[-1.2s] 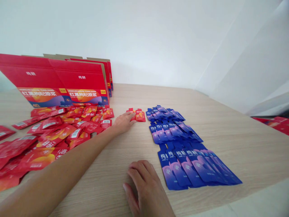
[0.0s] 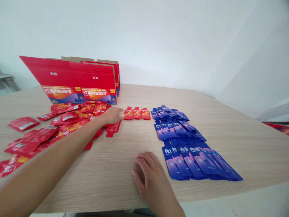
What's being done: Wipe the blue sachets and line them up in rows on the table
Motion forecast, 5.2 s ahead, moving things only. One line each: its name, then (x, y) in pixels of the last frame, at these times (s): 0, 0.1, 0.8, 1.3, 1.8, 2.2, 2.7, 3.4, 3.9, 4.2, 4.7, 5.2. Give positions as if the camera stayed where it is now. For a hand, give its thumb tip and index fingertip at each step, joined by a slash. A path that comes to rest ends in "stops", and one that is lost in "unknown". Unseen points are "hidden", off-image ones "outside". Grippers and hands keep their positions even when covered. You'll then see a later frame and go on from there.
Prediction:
red sachet: (115, 125) (115, 125) (119, 120) (122, 126) (124, 112) (122, 115) (120, 115) (116, 114) stops
left hand: (122, 119)/(123, 111) (116, 124)/(120, 114) (114, 122)/(114, 117) (113, 129)/(122, 131) (110, 132)/(109, 123) (110, 134)/(110, 122) (109, 135)/(110, 123) (109, 128)/(108, 123) (106, 126)/(103, 120) (119, 121)/(123, 116) (125, 125)/(127, 120) (119, 123)/(127, 120)
right hand: (137, 171)/(132, 166) (137, 170)/(133, 166) (120, 141)/(124, 129) (123, 122)/(125, 122) (122, 109)/(125, 108) (122, 110)/(123, 110) (121, 112)/(122, 111) (113, 124)/(113, 120) (112, 124)/(114, 119) (123, 118)/(123, 112) (125, 117)/(131, 116) (121, 116)/(125, 116)

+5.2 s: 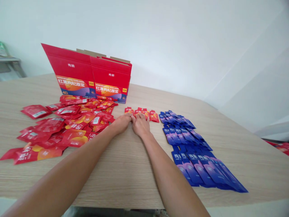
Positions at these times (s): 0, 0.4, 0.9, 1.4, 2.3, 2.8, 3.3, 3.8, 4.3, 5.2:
red sachet: hidden hidden (107, 105) (107, 104) (124, 110) (131, 108) (130, 108) (121, 112) stops
left hand: (129, 122)/(137, 120) (128, 121)/(135, 120) (105, 110)/(103, 104) (100, 108)/(99, 107) (118, 104)/(118, 105) (127, 109)/(125, 109) (127, 112)/(122, 112) (115, 113)/(117, 111) (116, 115)/(117, 114) (119, 116)/(120, 115)
right hand: (133, 116)/(134, 116) (133, 116)/(135, 117) (129, 118)/(135, 112) (130, 120)/(134, 112) (127, 118)/(129, 110) (129, 114)/(129, 116) (126, 116)/(130, 114) (124, 122)/(123, 116) (125, 123)/(123, 118) (125, 123)/(128, 117)

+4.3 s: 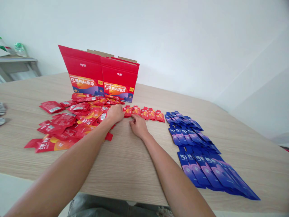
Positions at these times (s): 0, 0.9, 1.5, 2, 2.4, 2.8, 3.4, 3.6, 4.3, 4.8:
left hand: (123, 113)/(123, 112) (126, 114)/(126, 113) (133, 118)/(134, 118) unknown
right hand: (131, 121)/(129, 116) (131, 121)/(135, 115) (133, 121)/(141, 116) (134, 122)/(142, 116) (133, 122)/(143, 117) (136, 122)/(142, 115) (138, 123)/(139, 119) (138, 124)/(137, 122) (139, 123)/(142, 120) (139, 123)/(141, 119)

